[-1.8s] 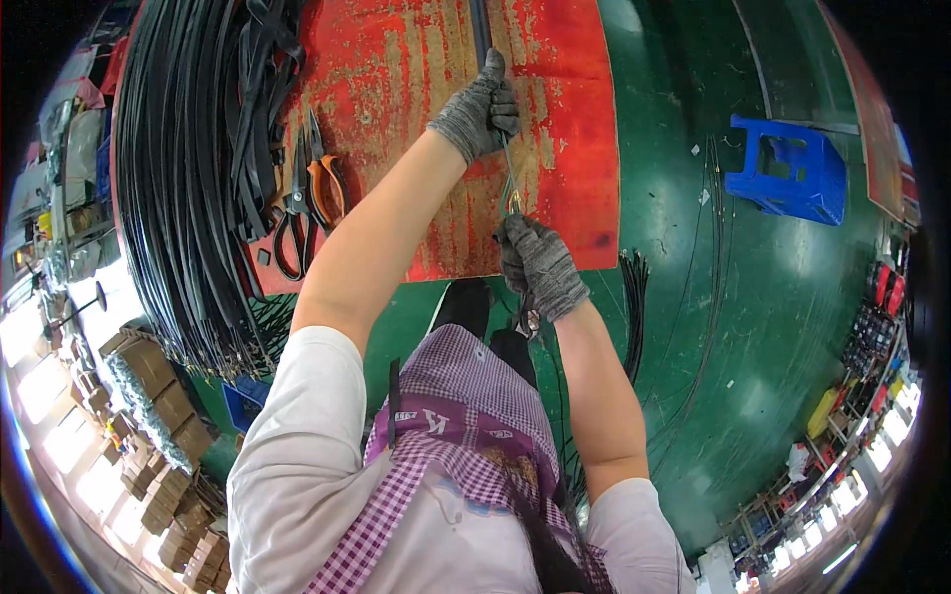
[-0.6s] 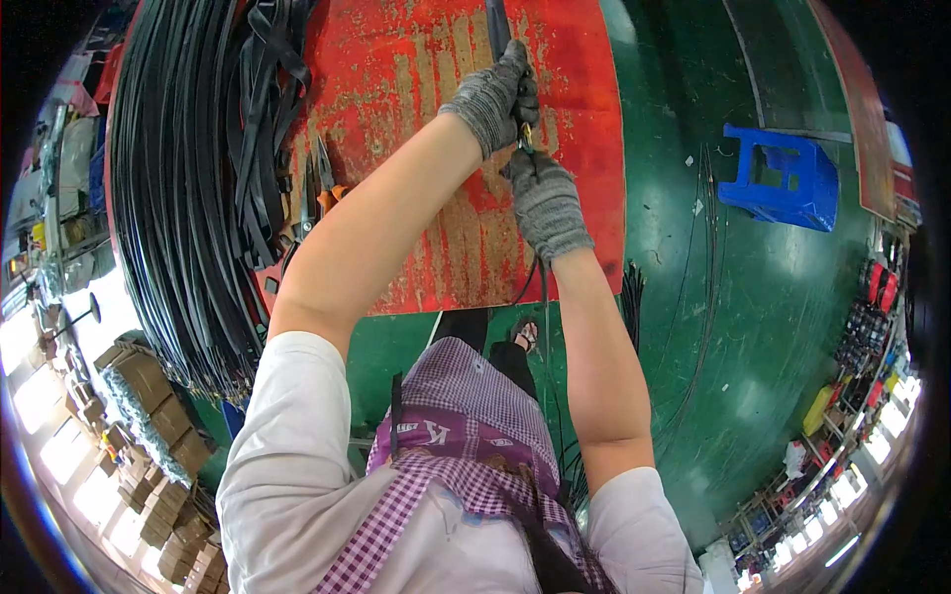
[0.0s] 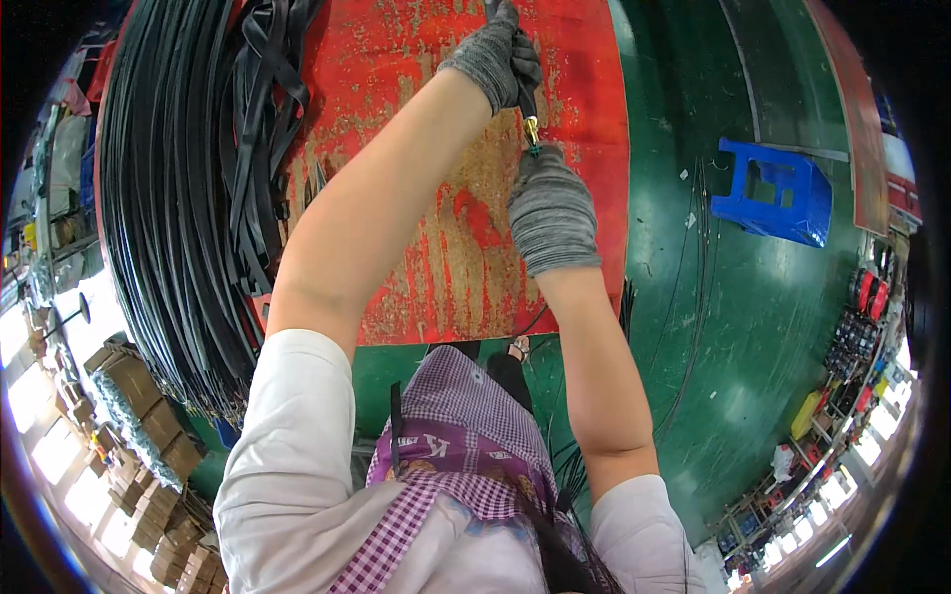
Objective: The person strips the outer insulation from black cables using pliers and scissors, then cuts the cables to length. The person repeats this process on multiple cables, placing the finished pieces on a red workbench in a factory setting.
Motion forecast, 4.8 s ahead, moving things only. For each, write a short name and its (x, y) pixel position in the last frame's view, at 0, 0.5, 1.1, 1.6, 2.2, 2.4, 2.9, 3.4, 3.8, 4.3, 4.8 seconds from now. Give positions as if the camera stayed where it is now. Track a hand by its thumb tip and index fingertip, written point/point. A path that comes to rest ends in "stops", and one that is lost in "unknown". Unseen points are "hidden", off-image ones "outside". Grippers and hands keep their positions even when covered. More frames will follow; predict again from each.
black sleeved cable: (528, 101) (517, 46) (508, 73) (509, 118) (508, 116) (494, 78) (503, 101) (511, 130) (516, 149) (518, 142) (528, 181)
orange-handled pliers: (321, 175) (321, 175) (321, 175) (321, 175) (321, 175) (321, 175) (337, 215) (579, 359) (538, 301) (536, 271) (535, 330)
left hand: (509, 3)/(511, 32) (518, 51)/(524, 85) (522, 101)/(524, 139) (529, 220)/(530, 195) (525, 199)/(541, 202) (522, 165)/(540, 181) (540, 228)/(545, 205) (533, 240)/(536, 204) (532, 243)/(534, 201) (539, 240)/(536, 202) (513, 378)/(509, 363)
right hand: (523, 164)/(533, 173) (527, 206)/(514, 223) (523, 215)/(500, 231) (514, 266)/(511, 261) (516, 258)/(523, 251) (509, 270)/(514, 250) (352, 237)/(370, 226) (577, 381)/(577, 342) (553, 308)/(526, 308) (537, 280)/(529, 287) (526, 336)/(526, 338)

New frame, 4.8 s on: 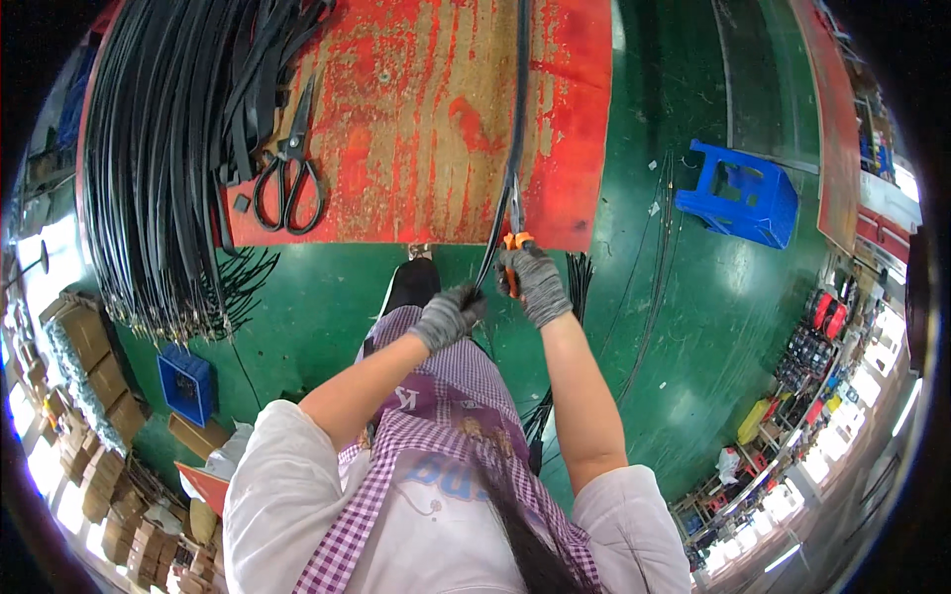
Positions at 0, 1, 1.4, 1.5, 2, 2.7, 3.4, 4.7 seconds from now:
black sleeved cable: (520, 111) (522, 130) (524, 143) (519, 145) (513, 155) (518, 148) stops
left hand: (482, 306)/(478, 293) (463, 289)/(450, 274) (465, 295)/(451, 276) (469, 303)/(460, 291) (495, 314)/(494, 318) (481, 323)/(481, 323) (499, 340)/(494, 347) (485, 334)/(485, 332)

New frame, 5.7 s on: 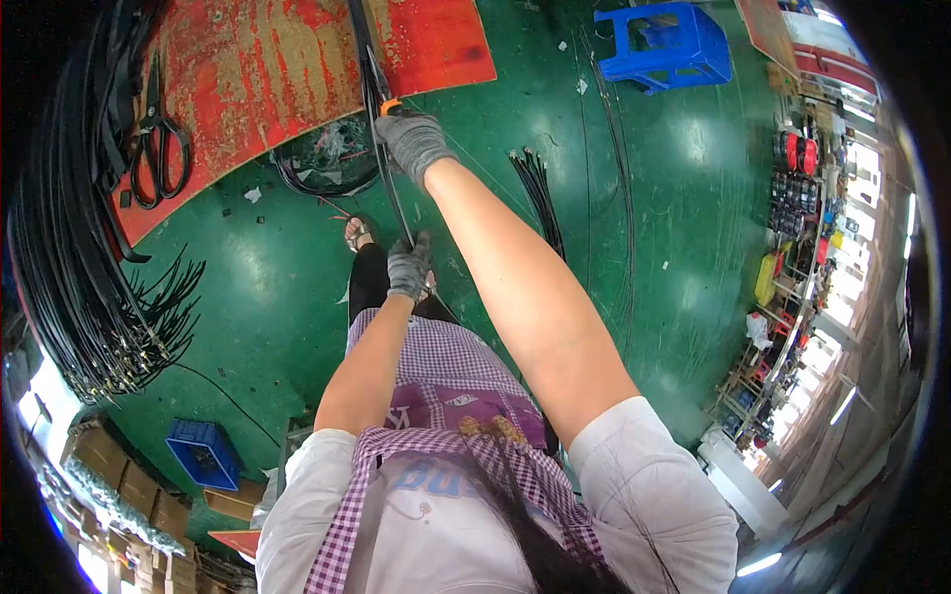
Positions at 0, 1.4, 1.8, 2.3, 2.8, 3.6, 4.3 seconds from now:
black sleeved cable: (364, 45) (378, 50) (374, 45) (369, 26) outside outside outside
orange-handled pliers: (386, 104) (399, 101) (398, 101) (398, 101) (408, 144) (399, 40) (411, 3)
left hand: (424, 234)/(423, 241) (405, 226)/(405, 230) (407, 263)/(410, 254) (375, 183)/(382, 175) (371, 65)/(355, 72) outside/(367, 20) (366, 17)/(356, 33)
right hand: (377, 121)/(383, 130) (386, 120)/(389, 132) (390, 119)/(394, 127) (392, 120)/(396, 127) (390, 114)/(393, 126) (386, 53)/(387, 65) (417, 14)/(433, 30)

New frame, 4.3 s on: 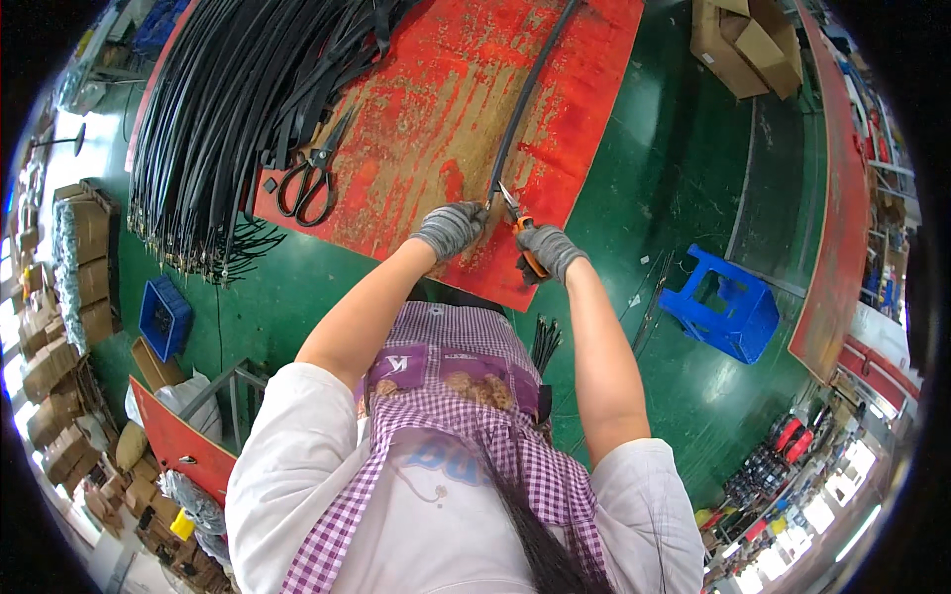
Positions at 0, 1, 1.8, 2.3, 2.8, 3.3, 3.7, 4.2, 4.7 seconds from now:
black sleeved cable: (523, 104) (519, 104) (556, 20) (554, 26) (551, 18) (543, 32) (515, 78) (537, 48) (547, 97)
orange-handled pliers: (522, 223) (488, 210) (482, 206) (491, 204) (486, 203) (487, 201) (494, 240) (438, 136) (438, 136)
large black scissors: (315, 169) (315, 169) (315, 169) (315, 169) (315, 169) (315, 169) (315, 169) (315, 169) (333, 156)
left hand: (487, 215)/(477, 216) (457, 218)/(464, 213) (445, 228)/(453, 226) (444, 237)/(451, 235) (441, 244)/(447, 243) (443, 243)/(449, 244) (444, 243)/(451, 245) (459, 278)/(463, 270) (443, 324)/(452, 311)
right hand: (517, 236)/(519, 252) (473, 220)/(469, 224) (471, 212)/(471, 216) (482, 210)/(481, 216) (477, 207)/(476, 213) (479, 209)/(479, 211) (481, 248)/(480, 241) (370, 167)/(391, 138) (319, 190)/(353, 159)

